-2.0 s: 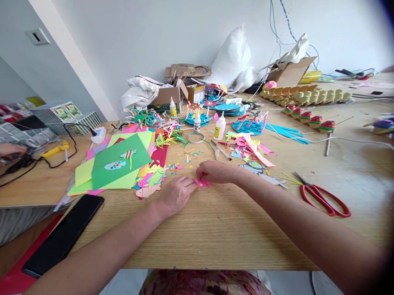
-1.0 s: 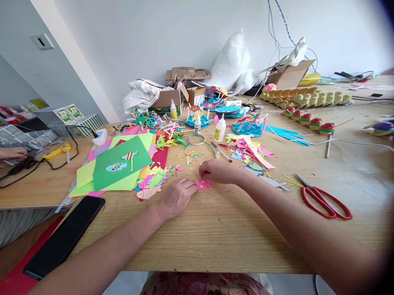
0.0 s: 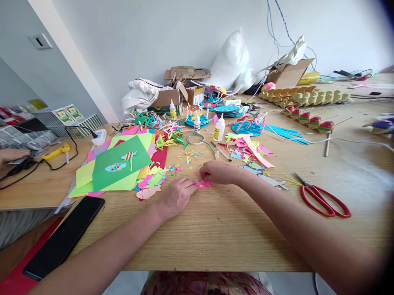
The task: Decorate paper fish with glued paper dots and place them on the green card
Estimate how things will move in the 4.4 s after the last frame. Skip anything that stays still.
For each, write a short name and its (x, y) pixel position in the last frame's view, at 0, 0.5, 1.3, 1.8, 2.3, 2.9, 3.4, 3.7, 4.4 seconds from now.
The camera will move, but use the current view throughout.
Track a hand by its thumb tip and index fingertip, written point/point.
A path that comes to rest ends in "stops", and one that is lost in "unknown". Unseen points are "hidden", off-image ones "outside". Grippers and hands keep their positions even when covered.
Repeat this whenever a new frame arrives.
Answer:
small blue paper dot: hidden hidden hidden hidden hidden (212, 166) (218, 172) (218, 173) (213, 175)
left hand: (192, 191)/(201, 188) (189, 189)/(200, 187) (182, 161)/(186, 162) (199, 166)/(199, 165) (201, 163)/(201, 165) (212, 167)/(211, 168) (217, 173)/(219, 174) (216, 176)/(217, 176) (211, 178)/(212, 179)
right hand: (208, 178)/(203, 181) (215, 175)/(213, 179) (222, 178)/(225, 184) (228, 169)/(232, 176) (227, 170)/(232, 176) (222, 171)/(221, 174) (222, 173)/(222, 176) (221, 175)/(222, 179) (217, 176)/(216, 178)

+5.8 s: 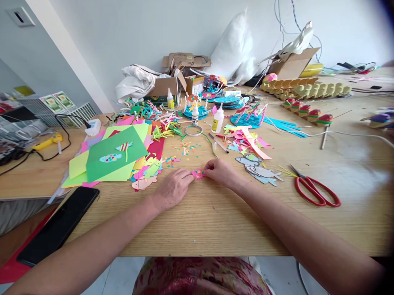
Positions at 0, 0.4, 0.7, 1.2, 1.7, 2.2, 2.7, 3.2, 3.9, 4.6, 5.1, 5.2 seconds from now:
left hand: (188, 182)/(196, 180) (188, 182)/(196, 180) (188, 182)/(195, 181) (188, 182)/(196, 181) (189, 182)/(196, 181) (188, 182)/(196, 181) (189, 182)/(197, 181) (189, 181)/(197, 181) (189, 182)/(196, 180) (187, 181)/(197, 179) (199, 172)/(201, 176) (200, 172)/(201, 176)

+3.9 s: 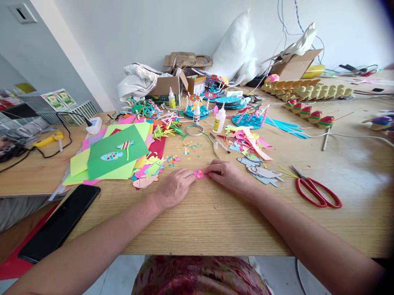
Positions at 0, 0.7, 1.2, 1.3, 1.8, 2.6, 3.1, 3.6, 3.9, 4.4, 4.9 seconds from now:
left hand: (190, 181)/(197, 180) (189, 180)/(198, 179) (200, 172)/(202, 176) (202, 171)/(203, 176) (202, 173)/(203, 176) (202, 176)/(204, 177) (190, 174)/(200, 177) (186, 178)/(198, 179) stops

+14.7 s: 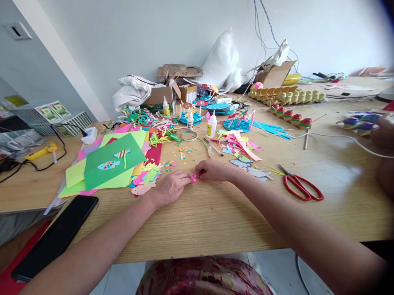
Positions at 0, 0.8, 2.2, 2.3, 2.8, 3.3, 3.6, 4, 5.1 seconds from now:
pink paper fish: (195, 178) (195, 178) (195, 178) (195, 178) (195, 178) (195, 178) (195, 178) (195, 178) (197, 167)
left hand: (183, 183)/(195, 183) (183, 184)/(195, 183) (181, 176)/(192, 177) (181, 176)/(191, 177) (182, 177)/(191, 176) (183, 177)/(192, 173) (188, 175)/(195, 170) (192, 175)/(197, 170) (197, 166)/(198, 166)
right hand: (205, 177)/(200, 180) (204, 177)/(200, 180) (206, 175)/(203, 175) (206, 175)/(203, 175) (206, 176)/(203, 175) (205, 175)/(202, 176) (205, 175)/(202, 175) (205, 175)/(201, 177) (209, 167)/(204, 169)

